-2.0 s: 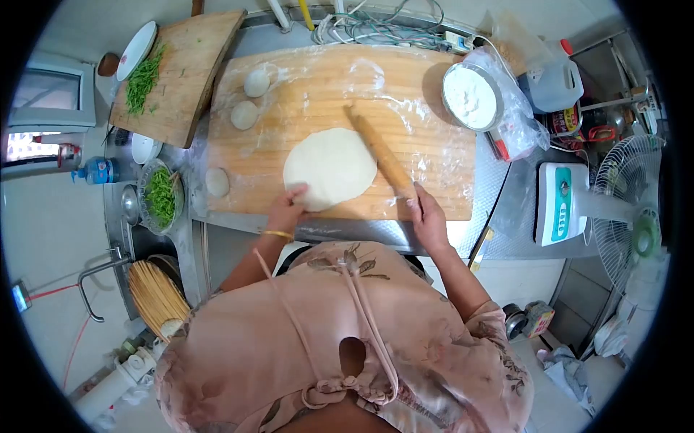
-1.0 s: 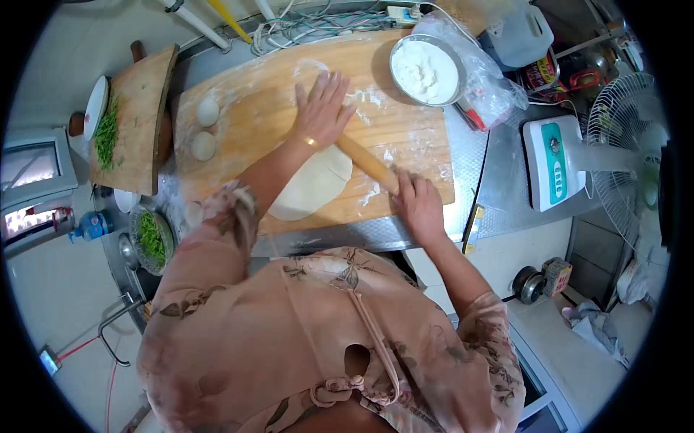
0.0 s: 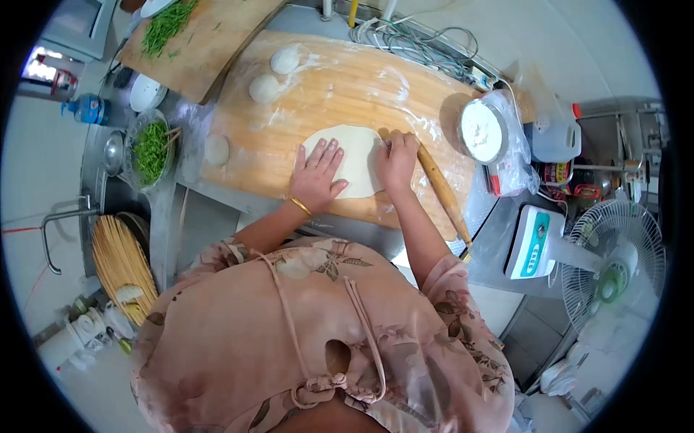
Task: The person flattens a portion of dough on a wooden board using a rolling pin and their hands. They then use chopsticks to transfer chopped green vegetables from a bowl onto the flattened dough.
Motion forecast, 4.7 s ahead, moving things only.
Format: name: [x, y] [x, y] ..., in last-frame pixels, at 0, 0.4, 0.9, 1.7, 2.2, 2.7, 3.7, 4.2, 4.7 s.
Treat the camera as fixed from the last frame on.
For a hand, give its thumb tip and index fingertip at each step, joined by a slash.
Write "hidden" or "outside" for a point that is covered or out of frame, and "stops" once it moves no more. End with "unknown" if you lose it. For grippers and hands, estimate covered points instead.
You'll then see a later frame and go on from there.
wooden rolling pin: [440, 188] [440, 188] [440, 188] [440, 188] [440, 188] [440, 188] [440, 188] [440, 188] [383, 170]
left hand: [344, 183]/[338, 151] [333, 182]/[327, 148] [339, 179]/[334, 142] [318, 178]/[307, 144] [293, 168]/[282, 138] [297, 204]/[294, 183] [304, 192]/[297, 170] [343, 182]/[342, 147] [332, 163]/[322, 125]
right hand: [380, 146]/[390, 141] [367, 142]/[372, 142] [366, 155]/[372, 137] [332, 175]/[341, 139] [338, 184]/[350, 146] [291, 144]/[290, 128] [322, 166]/[321, 133] [374, 167]/[390, 135] [415, 209]/[421, 188]

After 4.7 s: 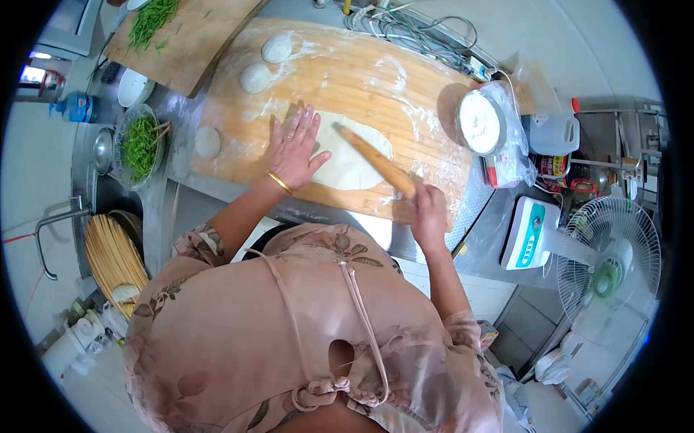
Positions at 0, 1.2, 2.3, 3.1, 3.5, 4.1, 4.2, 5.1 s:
flattened dough sheet: [344, 152] [337, 147] [314, 133] [315, 140] [322, 141] [333, 143] stops
wooden rolling pin: [380, 162] [434, 132] [431, 135] [431, 135] [430, 133] [357, 151] [356, 156] [356, 168]
left hand: [327, 154]/[316, 116] [368, 157]/[369, 121] [279, 157]/[268, 132] [269, 156]/[257, 133] [303, 159]/[293, 127] [315, 150]/[294, 121] [321, 151]/[310, 122] [329, 141]/[332, 115]
right hand: [412, 201]/[419, 180] [448, 171]/[458, 163] [315, 143]/[335, 112] [272, 177]/[267, 143] [420, 148]/[435, 125] [409, 168]/[407, 150] [397, 171]/[394, 147] [398, 198]/[407, 167]

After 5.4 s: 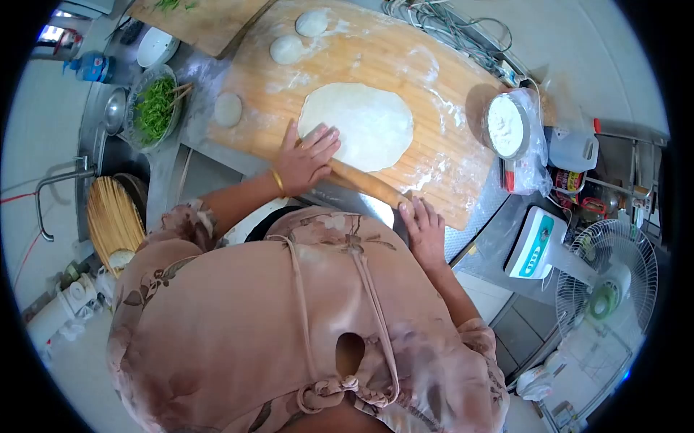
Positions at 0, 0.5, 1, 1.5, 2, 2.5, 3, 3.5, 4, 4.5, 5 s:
wooden rolling pin: [360, 180] [343, 153] [333, 168] [366, 153] [454, 120] [448, 137] stops
left hand: [330, 164]/[337, 138] [324, 127]/[329, 100] [311, 147]/[317, 118] [326, 127]/[332, 97] [359, 144]/[361, 112] [353, 121]/[353, 93] [370, 123]/[367, 92] [369, 125]/[364, 93] [333, 148]/[327, 102] [310, 157]/[291, 105] [307, 152]/[293, 112]
right hand: [409, 227]/[407, 203] [387, 206]/[382, 182] [375, 218]/[378, 192] [407, 206]/[413, 183] [457, 171]/[471, 153] [366, 120]/[387, 95] [368, 129]/[391, 105] [359, 116]/[369, 90] [375, 130]/[403, 107] [346, 126]/[362, 94] [345, 130]/[355, 98]

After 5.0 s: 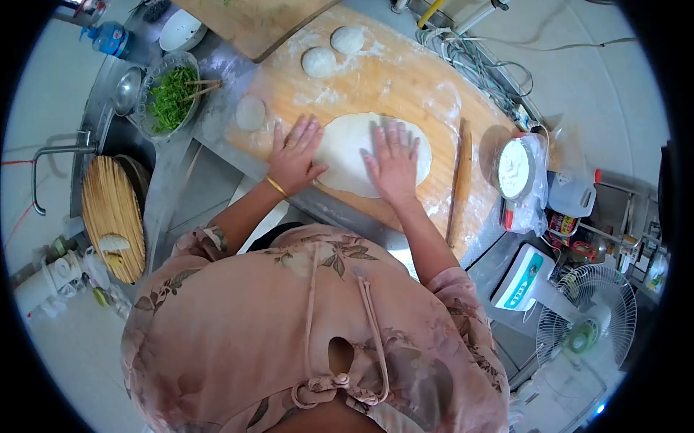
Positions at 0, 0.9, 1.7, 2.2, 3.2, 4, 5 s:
flattened dough sheet: [369, 155] [373, 153] [373, 153] [373, 153] [370, 150] [384, 159] [364, 135]
wooden rolling pin: [461, 184] [358, 166] [368, 189] [423, 148] [465, 187] stops
left hand: [325, 170]/[318, 128] [315, 146]/[309, 115] [346, 166]/[351, 132] [404, 123]/[408, 88] [340, 127]/[330, 119] [336, 132]/[338, 127] [334, 106]/[331, 101]
right hand: [367, 155]/[382, 125] [381, 177]/[385, 144] [402, 224]/[413, 201] [462, 177]/[482, 159] [457, 197]/[468, 188] [439, 166]/[444, 169] [418, 149]/[420, 153]

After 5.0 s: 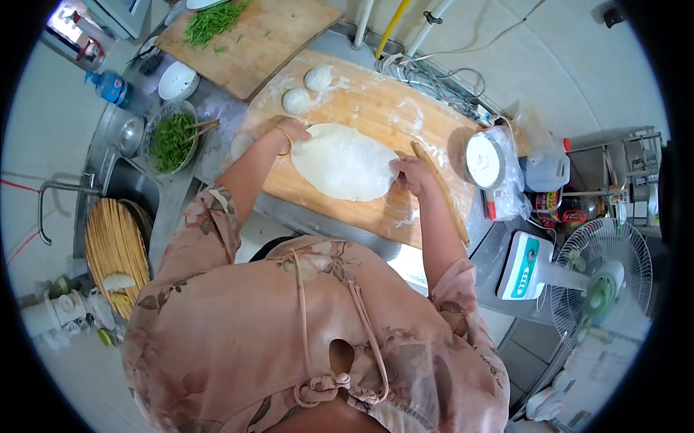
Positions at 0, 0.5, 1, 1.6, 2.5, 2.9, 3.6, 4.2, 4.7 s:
flattened dough sheet: [344, 161] [362, 136] [351, 173] [349, 184] [349, 181] [350, 182] [349, 183] [348, 183] [369, 136]
left hand: [313, 137]/[310, 133] [298, 151]/[301, 147] [298, 188]/[305, 182] [340, 205]/[345, 172] [318, 215]/[321, 187] [308, 200]/[307, 198] [339, 188]/[341, 164] [321, 160]/[317, 152] [330, 127]/[328, 123]
right hand: [390, 160]/[393, 164] [415, 180]/[416, 175] [394, 217]/[391, 205] [345, 197]/[354, 170] [339, 222]/[342, 190] [330, 212]/[332, 208] [350, 190]/[363, 165] [388, 172]/[395, 163] [421, 148]/[424, 151]

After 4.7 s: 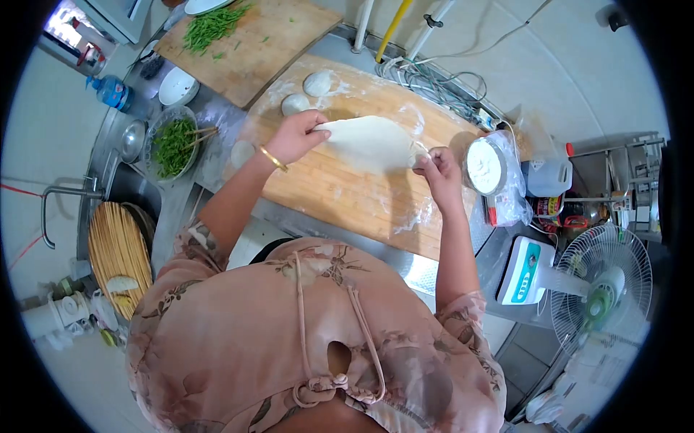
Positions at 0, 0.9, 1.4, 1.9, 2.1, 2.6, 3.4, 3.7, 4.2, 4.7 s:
flattened dough sheet: [369, 142] [352, 173] [355, 169] [364, 171] stops
glass bowl of chopped greens: [172, 144] [172, 144] [172, 144] [171, 147] [179, 143] [173, 160] [293, 174] [298, 168] [290, 161] [284, 166]
pair of wooden chopsticks: [202, 134] [202, 134] [202, 134] [202, 134] [197, 138] [176, 157] [328, 206] [341, 204] [372, 200] [342, 200]
left hand: [328, 136]/[326, 131] [347, 203]/[341, 165] [346, 207]/[335, 164] [158, 172]/[172, 175] [173, 170]/[181, 169] [167, 193]/[170, 180] [273, 212]/[271, 192] [277, 204]/[265, 185] [274, 197]/[253, 178] [270, 202]/[252, 182]
right hand: [420, 156]/[423, 159] [354, 202]/[365, 175] [346, 180]/[351, 153] [230, 157]/[241, 141] [202, 132]/[206, 125] [175, 161]/[173, 157] [318, 205]/[321, 204] [335, 209]/[337, 209] [377, 204]/[379, 206] [355, 212]/[354, 209]

